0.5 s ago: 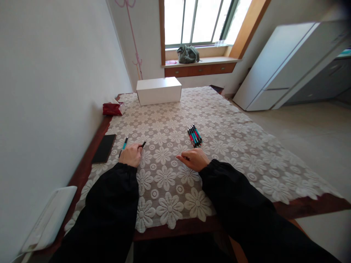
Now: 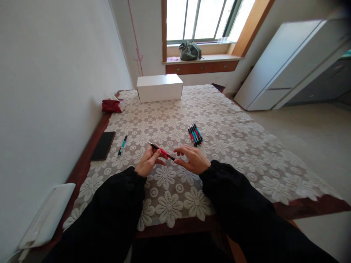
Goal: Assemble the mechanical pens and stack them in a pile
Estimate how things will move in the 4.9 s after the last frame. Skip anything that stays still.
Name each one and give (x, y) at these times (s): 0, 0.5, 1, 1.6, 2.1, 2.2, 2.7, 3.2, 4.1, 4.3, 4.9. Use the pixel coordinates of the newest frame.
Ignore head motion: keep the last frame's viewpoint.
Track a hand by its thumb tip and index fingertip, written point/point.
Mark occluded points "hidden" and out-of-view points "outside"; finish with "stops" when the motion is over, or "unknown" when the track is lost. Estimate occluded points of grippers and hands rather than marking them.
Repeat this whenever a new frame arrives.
pink pen barrel: (167, 154) (173, 155) (173, 157) stops
black pen grip section: (154, 146) (162, 155) (162, 158) stops
left hand: (163, 150)/(159, 150) (162, 156)/(161, 153) (164, 160)/(163, 158) (164, 159)/(164, 163) (166, 161)/(165, 158) (165, 160)/(165, 160) stops
right hand: (174, 161)/(174, 156) (179, 155)/(175, 155) (177, 157)/(176, 159) (175, 160)/(176, 162) stops

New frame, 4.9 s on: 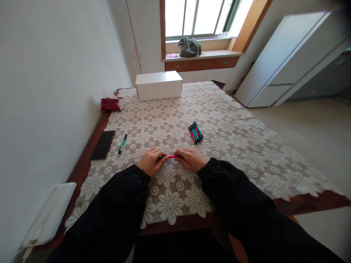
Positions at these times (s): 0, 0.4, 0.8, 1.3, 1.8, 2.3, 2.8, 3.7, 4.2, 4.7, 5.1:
pink pen barrel: (173, 156) (173, 156) (174, 156) (175, 156) (177, 153) (179, 151) (182, 148) (176, 154) hidden hidden hidden
left hand: (167, 158)/(167, 160) (167, 161)/(167, 157) (168, 160)/(167, 157) (166, 159)/(167, 159) (162, 157)/(164, 156) (158, 155)/(161, 155) (159, 156)/(161, 156) (165, 159)/(167, 158) (164, 160)/(167, 159) (163, 158)/(166, 158) (161, 156)/(163, 155)
right hand: (175, 159)/(175, 158) (176, 158)/(174, 158) (176, 158)/(174, 158) (176, 157)/(175, 157) (179, 153)/(176, 154) (183, 151)/(177, 151) (185, 149)/(181, 149) (176, 158)/(174, 159) (177, 156)/(176, 158) stops

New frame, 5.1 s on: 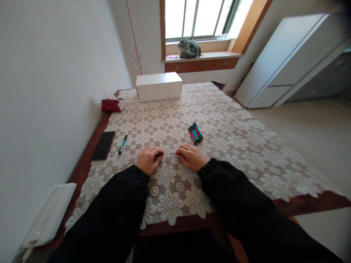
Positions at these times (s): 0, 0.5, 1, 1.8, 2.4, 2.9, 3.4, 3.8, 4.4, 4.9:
thin white pen refill: (171, 155) (171, 156) (171, 157) (171, 158) (172, 159) (176, 161) stops
right hand: (179, 155)/(177, 157) (178, 156)/(177, 158) (176, 157)/(175, 159) (176, 159)/(174, 160) (178, 157)/(177, 158) (180, 151)/(179, 150) (180, 153)/(178, 153) stops

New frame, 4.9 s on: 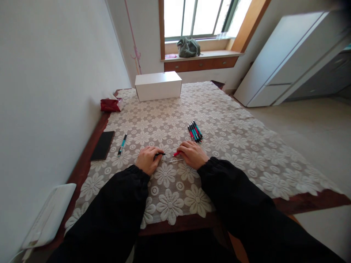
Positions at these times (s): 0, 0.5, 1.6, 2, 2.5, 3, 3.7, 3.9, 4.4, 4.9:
pink pen barrel: (178, 153) (176, 155) (180, 146) (180, 146) (180, 146) (179, 148) (176, 152) (179, 152) (187, 149) (187, 149)
left hand: (161, 156)/(164, 155) (163, 157)/(167, 156) (158, 154)/(164, 147) (159, 156)/(164, 152) (160, 154)/(164, 152) (161, 153)/(164, 151) (161, 154)/(164, 152) (160, 155)/(163, 154) (163, 162)/(166, 160) (164, 158)/(165, 158)
right hand: (179, 153)/(177, 154) (178, 153)/(176, 154) (181, 148)/(181, 146) (179, 148)/(179, 147) (181, 150)/(178, 141) (180, 150)/(174, 146) (178, 152)/(174, 153) (181, 152)/(177, 153) (175, 161)/(175, 161) (177, 155)/(176, 157)

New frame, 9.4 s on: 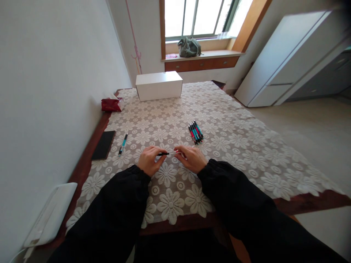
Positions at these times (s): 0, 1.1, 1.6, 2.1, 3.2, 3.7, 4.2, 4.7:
right hand: (176, 155)/(175, 152) (184, 150)/(177, 147) (179, 153)/(179, 153) (176, 156)/(174, 156) stops

